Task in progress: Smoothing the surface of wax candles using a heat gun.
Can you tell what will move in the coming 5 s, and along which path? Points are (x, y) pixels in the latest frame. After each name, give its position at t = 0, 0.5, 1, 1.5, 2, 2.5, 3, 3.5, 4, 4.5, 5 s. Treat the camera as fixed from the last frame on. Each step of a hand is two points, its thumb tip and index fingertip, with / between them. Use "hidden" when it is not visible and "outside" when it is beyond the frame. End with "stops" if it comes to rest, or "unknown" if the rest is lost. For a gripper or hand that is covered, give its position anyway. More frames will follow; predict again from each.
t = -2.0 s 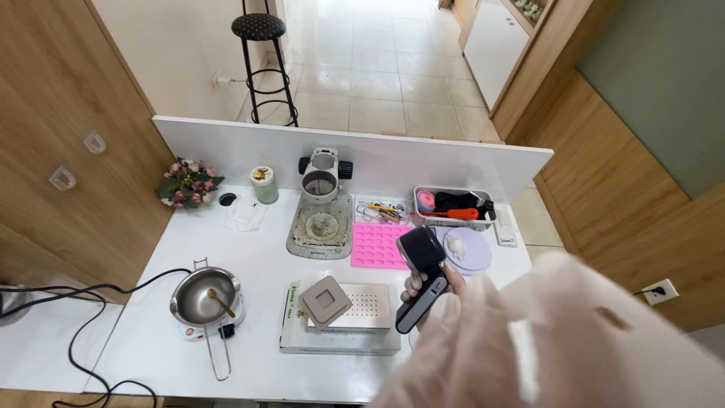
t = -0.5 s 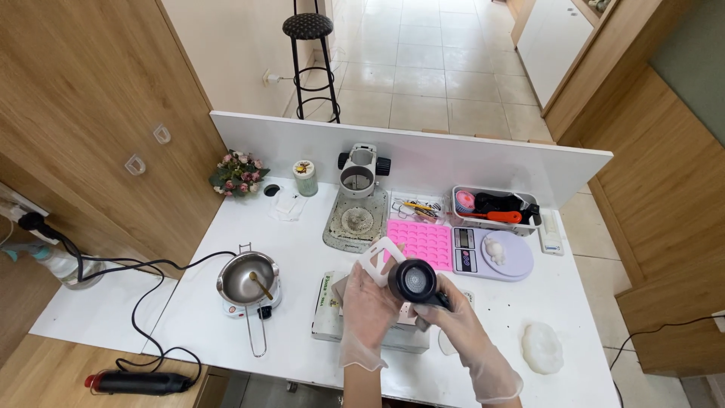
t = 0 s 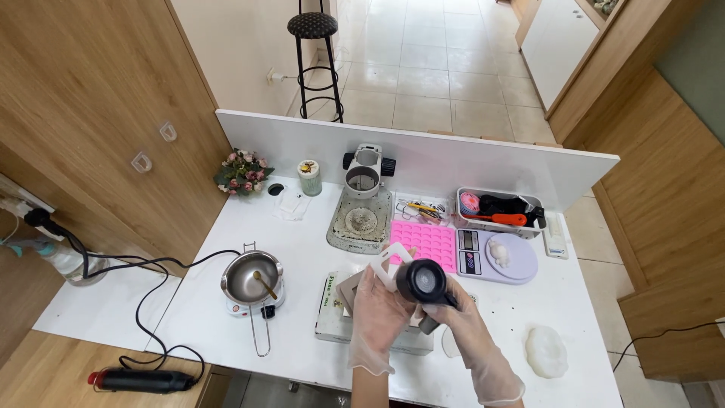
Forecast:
black handheld blower fan: (427, 287) (415, 289) (419, 289) (419, 287) (417, 283) (415, 289) (421, 290) (424, 285) (426, 281) (442, 274) (419, 283)
white square wax frame: (390, 265) (386, 263) (382, 273) (385, 278) (384, 278) (381, 279) (383, 280) (383, 273) (386, 267) (380, 269) (375, 270)
left hand: (367, 266)/(393, 246) (364, 263)/(390, 240) (362, 267)/(391, 255) (381, 268)/(388, 261) (361, 270)/(384, 254) (361, 269)/(389, 252) (374, 269)/(389, 260) (375, 270)/(386, 259) (384, 266)/(393, 259) (348, 263)/(379, 248) (351, 265)/(387, 252)
right hand: (432, 308)/(423, 290) (417, 309)/(414, 294) (424, 310)/(416, 288) (425, 306)/(418, 287) (421, 300)/(417, 293) (421, 305)/(418, 297) (429, 307)/(418, 291) (429, 299)/(421, 284) (435, 296)/(422, 279) (450, 284)/(437, 277) (431, 297)/(414, 283)

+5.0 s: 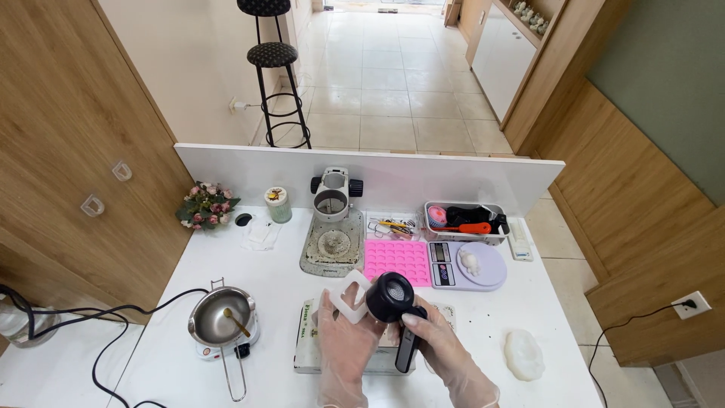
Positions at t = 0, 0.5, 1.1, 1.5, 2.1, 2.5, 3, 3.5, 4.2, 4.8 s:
black handheld blower fan: (395, 305) (399, 316) (406, 299) (402, 306) (389, 317) (386, 312) (411, 299) (402, 310) (399, 317) (398, 309)
white square wax frame: (351, 296) (348, 300) (350, 307) (353, 309) (351, 307) (345, 312) (347, 316) (356, 314) (358, 312) (359, 308)
left hand: (327, 294)/(361, 276) (321, 295)/(355, 274) (325, 297)/(352, 272) (329, 298)/(351, 270) (325, 297)/(355, 271) (318, 300)/(348, 274) (315, 305)/(345, 281) (323, 302)/(364, 282) (332, 302)/(361, 280) (337, 295)/(367, 275)
right hand: (408, 318)/(391, 305) (412, 330)/(395, 311) (413, 315)/(401, 302) (416, 317)/(399, 309) (401, 331)/(387, 317) (392, 331)/(393, 322) (421, 316)/(408, 304) (412, 329)/(397, 308) (416, 334)/(394, 310) (406, 328)/(393, 307)

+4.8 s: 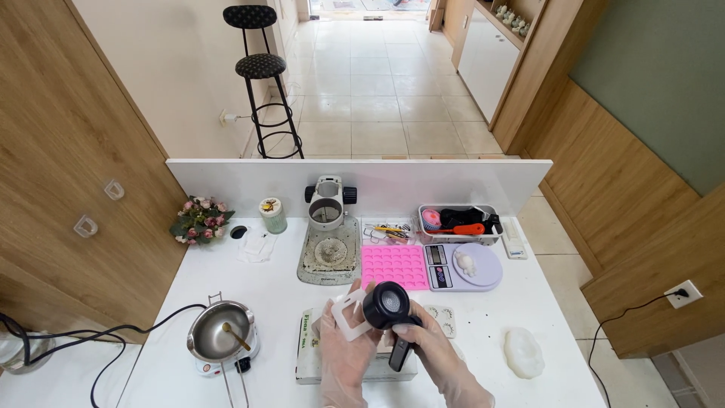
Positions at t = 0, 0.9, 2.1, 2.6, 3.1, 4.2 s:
black handheld blower fan: (392, 313) (398, 312) (395, 317) (398, 316) (383, 329) (397, 310)
left hand: (330, 302)/(360, 280) (332, 304)/(360, 281) (344, 313)/(360, 284) (322, 312)/(350, 285) stops
right hand: (401, 331)/(387, 311) (413, 329)/(391, 309) (411, 327)/(390, 317) (412, 328)/(392, 314) (394, 346)/(382, 329) (399, 330)/(396, 312)

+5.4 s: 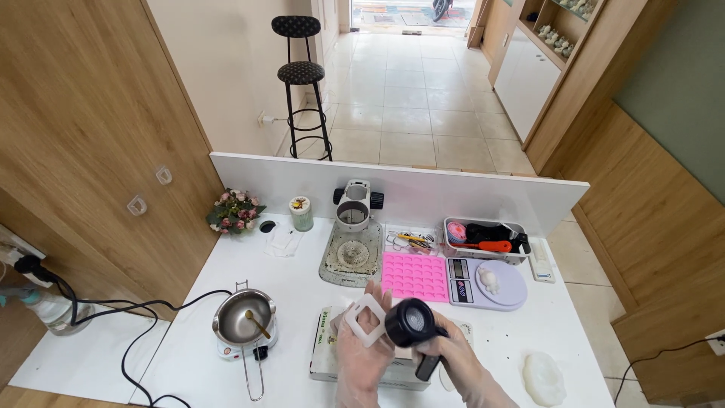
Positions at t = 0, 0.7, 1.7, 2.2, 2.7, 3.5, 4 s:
left hand: (359, 302)/(361, 277) (396, 319)/(398, 291) (395, 325)/(397, 296) (400, 324)/(385, 281) (394, 311)/(382, 281) (394, 317)/(378, 286) (378, 315)/(386, 285)
right hand: (429, 348)/(409, 322) (427, 340)/(407, 314) (431, 338)/(412, 318) (432, 331)/(411, 317) (434, 328)/(414, 317) (428, 342)/(410, 327) (435, 335)/(414, 321)

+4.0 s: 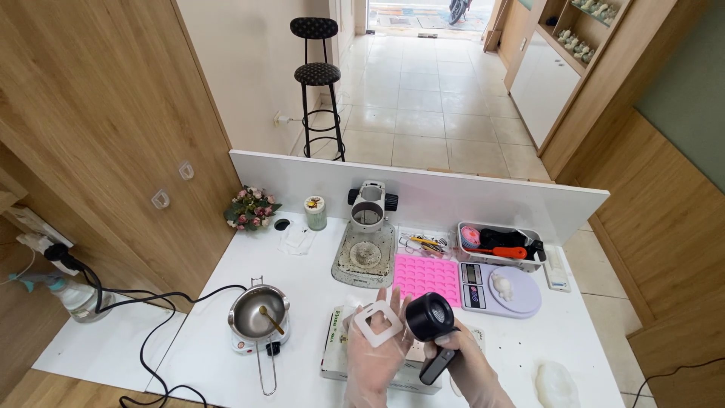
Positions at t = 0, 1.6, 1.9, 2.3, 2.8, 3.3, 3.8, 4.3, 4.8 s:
black handheld blower fan: (433, 324) (419, 331) (420, 329) (418, 331) (411, 330) (405, 333) (419, 327) stops
left hand: (390, 317)/(398, 288) (405, 326)/(401, 294) (399, 323)/(391, 289) (369, 315)/(388, 291) (373, 316)/(388, 289) (362, 311)/(381, 287) (385, 321)/(383, 289) (358, 314)/(377, 292) (363, 312)/(382, 289)
right hand: (448, 340)/(426, 325) (424, 354)/(423, 341) (424, 352)/(428, 343) (426, 353)/(421, 335) (421, 352)/(416, 338) (415, 356)/(414, 343) (424, 345)/(413, 325) (430, 338)/(422, 329) (430, 344)/(423, 327)

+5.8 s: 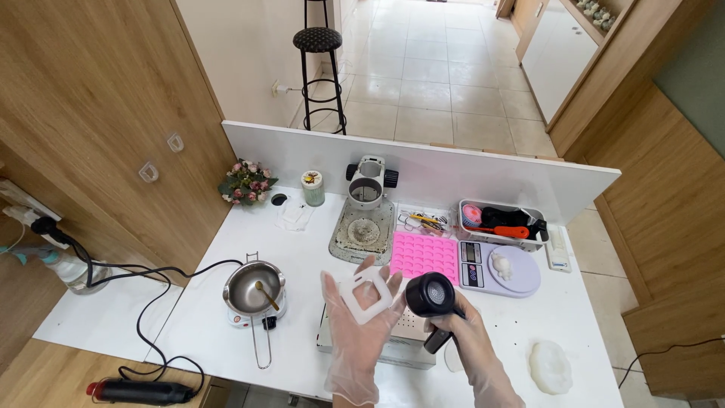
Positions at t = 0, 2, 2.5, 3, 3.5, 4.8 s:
black handheld blower fan: (434, 301) (448, 287) (415, 312) (397, 309) (404, 319) (429, 305)
white square wax frame: (366, 294) hidden (358, 293) (366, 298) (373, 300) (384, 307)
left hand: (325, 275)/(370, 259) (405, 396)/(387, 307) (328, 281)/(361, 260) (371, 296)/(378, 269) (366, 288)/(382, 269) (369, 289)/(389, 288)
right hand: (438, 321)/(428, 303) (458, 312)/(443, 295) (423, 332)/(411, 305) (404, 324)/(402, 317) (415, 331)/(404, 311) (438, 319)/(425, 304)

